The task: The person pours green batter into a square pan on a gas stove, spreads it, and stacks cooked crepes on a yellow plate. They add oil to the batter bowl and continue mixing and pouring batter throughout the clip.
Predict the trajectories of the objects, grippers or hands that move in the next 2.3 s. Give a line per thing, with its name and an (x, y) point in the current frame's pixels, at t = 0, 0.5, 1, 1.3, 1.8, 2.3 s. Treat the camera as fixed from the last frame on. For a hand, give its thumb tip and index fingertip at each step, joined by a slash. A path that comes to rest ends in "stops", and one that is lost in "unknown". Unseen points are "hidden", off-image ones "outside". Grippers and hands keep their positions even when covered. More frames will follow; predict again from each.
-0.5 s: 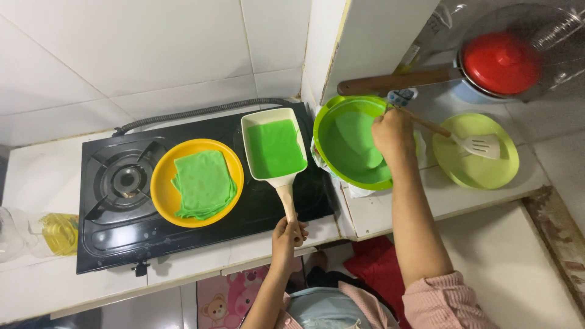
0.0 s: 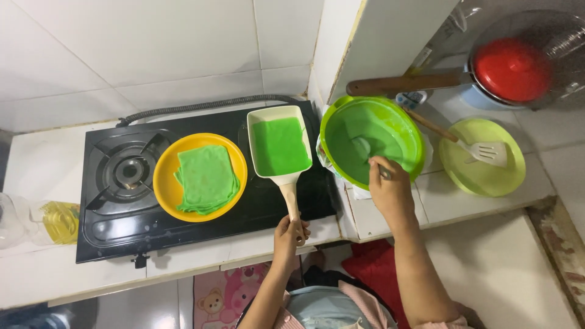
right hand: (375, 163)/(370, 162) (367, 173)/(360, 169) stops

